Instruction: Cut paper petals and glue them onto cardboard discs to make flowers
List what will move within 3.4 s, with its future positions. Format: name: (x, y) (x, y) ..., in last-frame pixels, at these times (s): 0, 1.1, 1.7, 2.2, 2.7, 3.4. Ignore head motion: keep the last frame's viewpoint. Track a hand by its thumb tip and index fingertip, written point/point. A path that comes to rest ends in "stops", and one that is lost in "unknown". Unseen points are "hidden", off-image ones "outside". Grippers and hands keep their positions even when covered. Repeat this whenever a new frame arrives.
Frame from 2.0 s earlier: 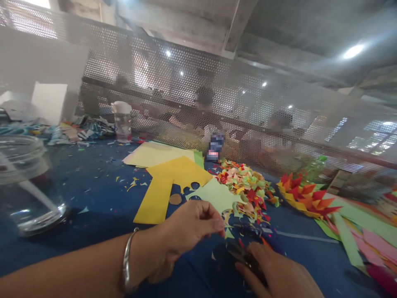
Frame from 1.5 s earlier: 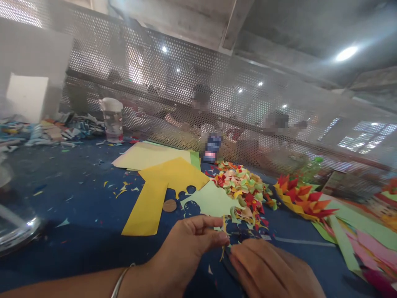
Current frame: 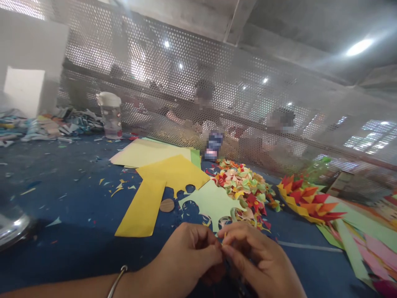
small yellow paper strip: (219, 239) (226, 252) (219, 237) (194, 199) (197, 215) (196, 213)
blue hot glue gun: (260, 253) (260, 253) (260, 253) (260, 253) (281, 269) (302, 255)
left hand: (228, 254)/(220, 260) (229, 267)/(225, 279) (226, 243)/(214, 228) (200, 206)/(192, 203) (204, 223)/(195, 220) (203, 219)/(195, 220)
right hand: (228, 247)/(226, 251) (227, 242)/(231, 236) (251, 229)/(253, 229) outside (286, 288)/(285, 289) (309, 268)/(309, 261)

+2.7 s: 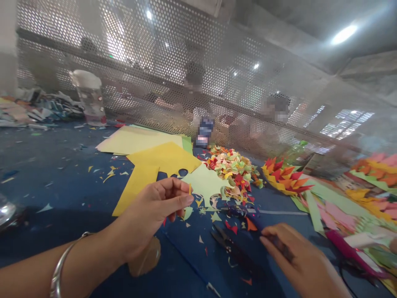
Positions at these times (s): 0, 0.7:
blue hot glue gun: (259, 225) (276, 215)
right hand: (263, 241)/(262, 242) (281, 225)/(281, 221)

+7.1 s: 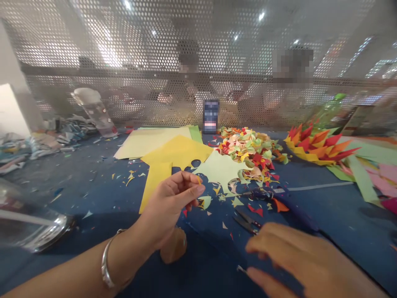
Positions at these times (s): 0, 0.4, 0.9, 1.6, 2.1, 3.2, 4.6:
small yellow paper strip: (200, 180) (198, 180) (197, 181) (210, 197) (212, 207) (214, 232) (217, 233)
thin blue stem wire: (216, 248) (216, 248) (224, 233) (235, 212) (232, 211) (234, 219) (238, 226)
left hand: (206, 186)/(198, 186) (204, 184)/(197, 184) (203, 185)/(197, 185) (216, 205)/(210, 198) (220, 213)/(213, 202) (222, 224)/(213, 226) (227, 236)/(217, 219)
right hand: (259, 269)/(252, 259) (244, 258)/(228, 256) (259, 252)/(239, 248) (259, 221)/(250, 220) (258, 220)/(250, 220) (263, 231)/(251, 232) (250, 224)/(261, 242)

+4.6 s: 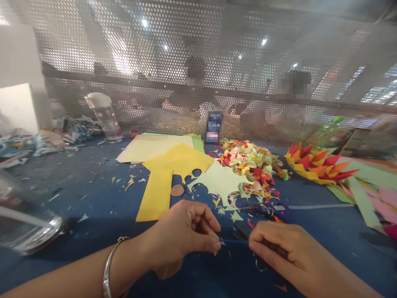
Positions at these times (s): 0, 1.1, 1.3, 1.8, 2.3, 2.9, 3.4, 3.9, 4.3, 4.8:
small yellow paper strip: (216, 248) (214, 248) hidden hidden hidden hidden (210, 215) (208, 213) (215, 223) (218, 221)
thin blue stem wire: (239, 243) (239, 247) (244, 252) (241, 252) (243, 248) (243, 249) (242, 238) (237, 237) (232, 268) (230, 261)
left hand: (227, 253)/(217, 233) (228, 247)/(218, 235) (225, 254)/(218, 237) (223, 257)/(218, 241) (223, 245)/(221, 227) (224, 247)/(221, 231) (214, 218)/(209, 207) (212, 214)/(207, 196) (219, 227)/(212, 203) (223, 231)/(213, 203)
right hand: (250, 241)/(262, 263) (252, 250)/(260, 264) (254, 256)/(262, 272) (254, 259)/(255, 270) (258, 257)/(256, 265) (256, 257)/(256, 266) (265, 252)/(263, 262) (254, 245)/(259, 257) (243, 239)/(254, 258) (227, 226)/(225, 235)

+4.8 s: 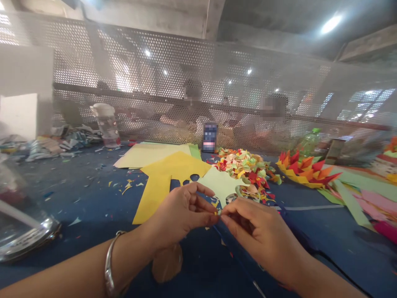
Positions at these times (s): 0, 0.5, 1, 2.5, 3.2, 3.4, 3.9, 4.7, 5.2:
small yellow paper strip: (218, 214) (219, 221) (220, 223) (220, 233) (218, 234) (216, 232) (215, 233) hidden hidden
thin blue stem wire: (232, 252) (235, 255) (235, 255) (238, 261) (237, 259) (236, 259) (237, 262) (238, 265) (237, 266)
left hand: (224, 220)/(213, 198) (226, 229)/(216, 205) (225, 232)/(216, 206) (230, 243)/(215, 193) (229, 247)/(217, 192) (226, 242)/(217, 190) (212, 242)/(227, 190) (210, 238)/(231, 187) (207, 238)/(231, 187)
right hand: (227, 218)/(225, 228) (227, 224)/(223, 229) (228, 225)/(228, 233) (227, 235)/(221, 237) (226, 233)/(223, 240) (224, 233)/(222, 239) (224, 237)/(221, 241) (222, 236)/(220, 240) (221, 237)/(217, 237)

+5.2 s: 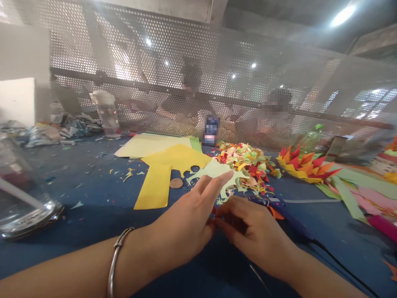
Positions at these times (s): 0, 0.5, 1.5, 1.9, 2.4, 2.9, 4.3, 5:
small yellow paper strip: hidden hidden (219, 212) (219, 211) (220, 207) (221, 211) (211, 219) (210, 224)
thin blue stem wire: (236, 248) (235, 242) (236, 242) (238, 242) (238, 242) (238, 242) (235, 244) (225, 231)
left hand: (207, 223)/(233, 175) (210, 219)/(224, 186) (222, 215)/(217, 194) (226, 216)/(220, 208) (228, 212)/(220, 207) (226, 217)/(218, 198) (200, 201)/(200, 196) (198, 203)/(209, 206)
right hand: (220, 222)/(216, 222) (223, 216)/(221, 221) (226, 212)/(226, 223) (226, 213)/(228, 222) (227, 212)/(228, 222) (226, 214)/(221, 217) (222, 217)/(221, 225) (223, 224)/(221, 232)

